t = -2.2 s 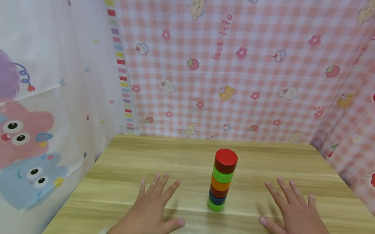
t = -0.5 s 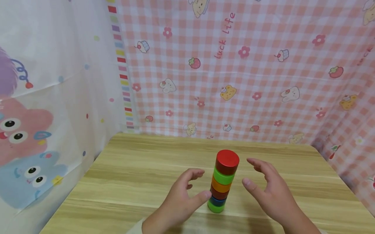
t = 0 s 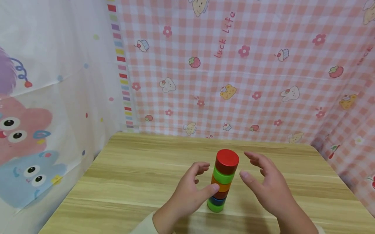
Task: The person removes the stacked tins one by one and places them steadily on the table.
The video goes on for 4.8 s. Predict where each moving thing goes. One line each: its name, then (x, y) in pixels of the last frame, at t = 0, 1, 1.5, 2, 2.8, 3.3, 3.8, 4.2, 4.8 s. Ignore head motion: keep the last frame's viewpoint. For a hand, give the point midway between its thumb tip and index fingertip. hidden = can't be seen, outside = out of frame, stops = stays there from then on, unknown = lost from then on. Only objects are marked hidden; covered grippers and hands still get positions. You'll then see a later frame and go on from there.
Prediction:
red round tin: (227, 161) (227, 161) (227, 161) (227, 160) (239, 151) (241, 149) (237, 152) (235, 155) (232, 158)
left hand: (213, 170) (224, 163) (225, 164) stops
right hand: (238, 158) (233, 151) (226, 154) (224, 155) (235, 147) (238, 145) (234, 148) (231, 152) (230, 155)

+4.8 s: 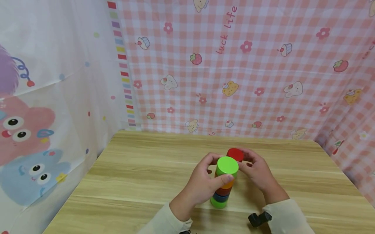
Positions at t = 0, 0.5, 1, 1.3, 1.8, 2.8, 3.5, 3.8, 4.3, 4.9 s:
right hand: (232, 153) (232, 155) (231, 158) (230, 159) (230, 160) (230, 163) (227, 165) stops

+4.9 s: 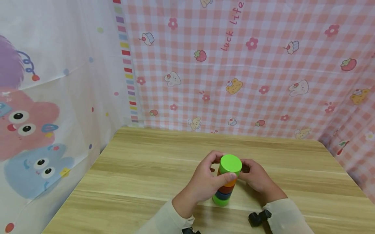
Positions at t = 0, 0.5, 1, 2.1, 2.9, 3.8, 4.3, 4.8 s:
right hand: (230, 165) (229, 164) (229, 163) (235, 155) (239, 149) (237, 146) (233, 149) (228, 155)

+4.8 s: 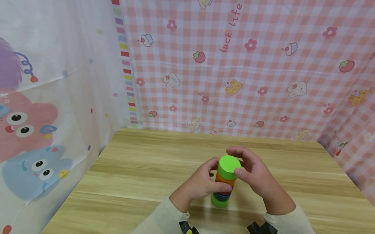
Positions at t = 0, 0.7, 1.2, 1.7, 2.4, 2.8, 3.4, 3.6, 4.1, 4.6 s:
green round tin: (229, 167) (229, 167) (229, 167) (229, 166) (236, 163) (240, 160) (246, 156) (248, 155) (251, 154) (252, 154)
right hand: (227, 156) (224, 160) (223, 161) (223, 161) (228, 158) (233, 155) (238, 152) (240, 151) (243, 150) (244, 150)

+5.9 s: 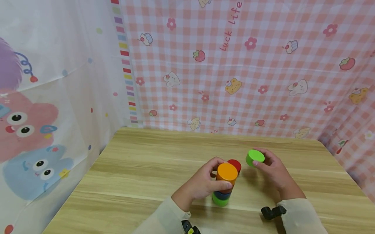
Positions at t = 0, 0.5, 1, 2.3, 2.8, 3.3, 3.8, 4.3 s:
green round tin: (255, 158) (255, 161) (255, 162) (253, 165) (251, 168) (251, 168) (251, 169) (247, 172)
right hand: (249, 153) (249, 155) (249, 157) (246, 160) (244, 163) (244, 164) (245, 163) (249, 152)

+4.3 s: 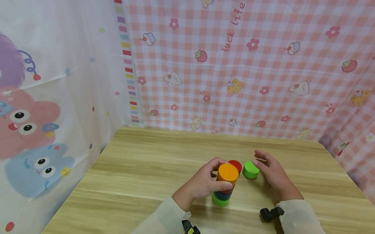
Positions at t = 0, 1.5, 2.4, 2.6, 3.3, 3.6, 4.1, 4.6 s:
orange round tin: (227, 174) (227, 174) (227, 174) (227, 174) (228, 175) (231, 173) (238, 167) (245, 162)
right hand: (250, 153) (236, 152) (226, 163) (225, 166) (223, 169) (226, 167) (233, 162) (240, 158)

